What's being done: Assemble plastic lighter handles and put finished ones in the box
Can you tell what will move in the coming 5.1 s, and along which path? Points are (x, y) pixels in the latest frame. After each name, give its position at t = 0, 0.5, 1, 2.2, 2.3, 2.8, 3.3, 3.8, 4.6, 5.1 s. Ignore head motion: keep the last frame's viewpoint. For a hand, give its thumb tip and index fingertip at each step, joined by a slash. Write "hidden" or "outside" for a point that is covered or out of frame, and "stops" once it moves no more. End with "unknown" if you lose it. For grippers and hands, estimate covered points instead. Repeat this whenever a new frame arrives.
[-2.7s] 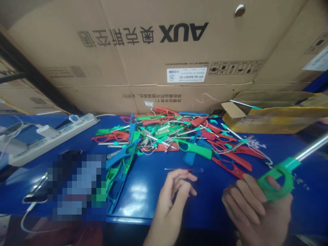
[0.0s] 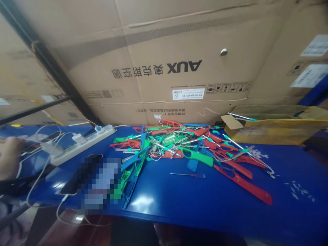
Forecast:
blue handle shell: (132, 161) (132, 161) (132, 161) (141, 144) (151, 146) (158, 154) (181, 172) (192, 193) (191, 182) (192, 183)
green handle shell: (141, 159) (141, 159) (141, 159) (147, 134) (159, 136) (173, 150) (171, 165) stops
clear-handled screwdriver: (189, 175) (189, 175) (189, 175) (198, 182) (203, 179) (207, 179) (222, 182) stops

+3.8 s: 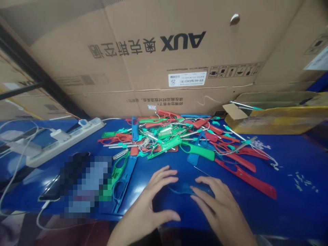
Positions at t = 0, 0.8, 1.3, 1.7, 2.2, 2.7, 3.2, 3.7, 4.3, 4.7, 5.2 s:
blue handle shell: (192, 191) (190, 178) (191, 179) (191, 182) (192, 173) stops
metal nozzle tube with teal collar and wires: hidden hidden hidden (170, 110) (174, 147) (175, 157) (162, 171) (164, 173) (165, 173) (167, 176) (172, 176)
left hand: (181, 210)/(178, 176) (152, 142)/(158, 140) (146, 127)/(147, 127) (160, 124)/(160, 123) (179, 150)/(184, 150) (181, 160)/(185, 158) (173, 172)/(175, 171) (176, 174)/(177, 172) (180, 176)/(181, 174) (185, 178)/(185, 177) (204, 209)/(213, 221)
right hand: (194, 197)/(189, 188) (200, 186)/(197, 184) (201, 186)/(199, 184) (207, 186)/(203, 175) (207, 179)/(194, 166) (192, 178)/(187, 173) (188, 186)/(187, 185) (191, 187)/(189, 189) (192, 184)/(190, 193) (194, 185)/(187, 182) (203, 187)/(194, 186)

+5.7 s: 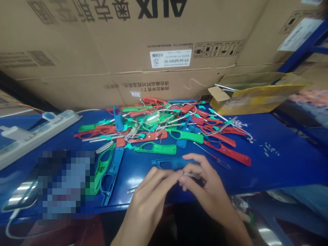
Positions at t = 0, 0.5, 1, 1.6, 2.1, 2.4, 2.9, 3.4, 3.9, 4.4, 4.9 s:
blue handle shell: (175, 163) (179, 164) (179, 163) (193, 159) (185, 162) stops
metal nozzle tube with teal collar and wires: (153, 183) (133, 170) (137, 170) (153, 165) (149, 162) (147, 165) (147, 166) (147, 164) (148, 164) (150, 167) (147, 164)
left hand: (167, 185)/(184, 176) (150, 166)/(158, 163) (155, 168)/(164, 159) (167, 167)/(177, 159) (164, 162)/(171, 157) (163, 164)/(169, 159) (163, 164)/(169, 158) (164, 164)/(169, 161) (165, 166)/(171, 164) (167, 168)/(173, 163) (163, 166)/(171, 159)
right hand: (180, 175)/(181, 160) (188, 167)/(188, 154) (187, 167)/(181, 159) (195, 164)/(190, 154) (193, 164)/(190, 164) (193, 165)/(189, 166) (187, 161)/(184, 156) (186, 157)/(179, 158) (186, 159)/(180, 158) (185, 157)/(181, 157) (184, 159)/(181, 155)

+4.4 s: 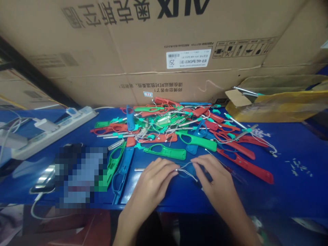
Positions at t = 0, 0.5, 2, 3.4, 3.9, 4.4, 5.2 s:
metal nozzle tube with teal collar and wires: (158, 170) (156, 167) (155, 166) (156, 163) (156, 163) (156, 163) (155, 161)
left hand: (175, 173)/(183, 170) (171, 170)/(181, 165) (173, 168)/(179, 161) unknown
right hand: (196, 164)/(191, 163) (195, 166)/(192, 162) (201, 177)/(197, 175) (221, 173)/(219, 176) (220, 173)/(217, 175) (217, 174)/(215, 176) (204, 175)/(198, 172)

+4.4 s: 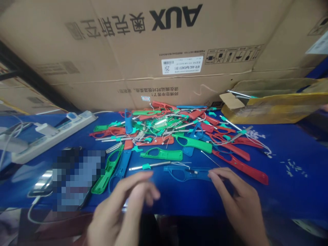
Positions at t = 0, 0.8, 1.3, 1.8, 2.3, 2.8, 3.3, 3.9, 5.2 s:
blue handle shell: (191, 174) (189, 175) (187, 180) (186, 180) (186, 180) (186, 180) (189, 179) stops
metal nozzle tube with teal collar and wires: (152, 165) (152, 163) (151, 163) (148, 174) (148, 175) (147, 177) (149, 176) (150, 175) (152, 171)
right hand: (211, 175)/(209, 177) (199, 177)/(194, 174) (193, 177)/(189, 176) (198, 188)/(195, 186) (195, 185)/(194, 183) (194, 187)/(191, 186) (196, 187)/(191, 182) (197, 182)/(191, 181) (198, 183)/(193, 178)

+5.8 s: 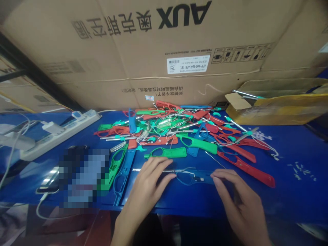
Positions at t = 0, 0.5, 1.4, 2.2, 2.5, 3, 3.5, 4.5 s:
small teal trigger piece: hidden hidden hidden hidden (163, 120) (190, 169) (189, 172) (190, 174)
left hand: (172, 175)/(175, 163) (192, 187)/(192, 161) (152, 128)/(153, 124) (162, 131)/(162, 131) (165, 126)/(163, 126) (182, 169)/(187, 168) (183, 171)/(186, 171) (183, 172)/(187, 173)
right hand: (215, 180)/(212, 176) (204, 179)/(202, 176) (207, 183)/(200, 179) (205, 182)/(201, 176) (198, 183)/(198, 174) (206, 180)/(201, 176) (208, 180)/(201, 175) (207, 179)/(201, 179)

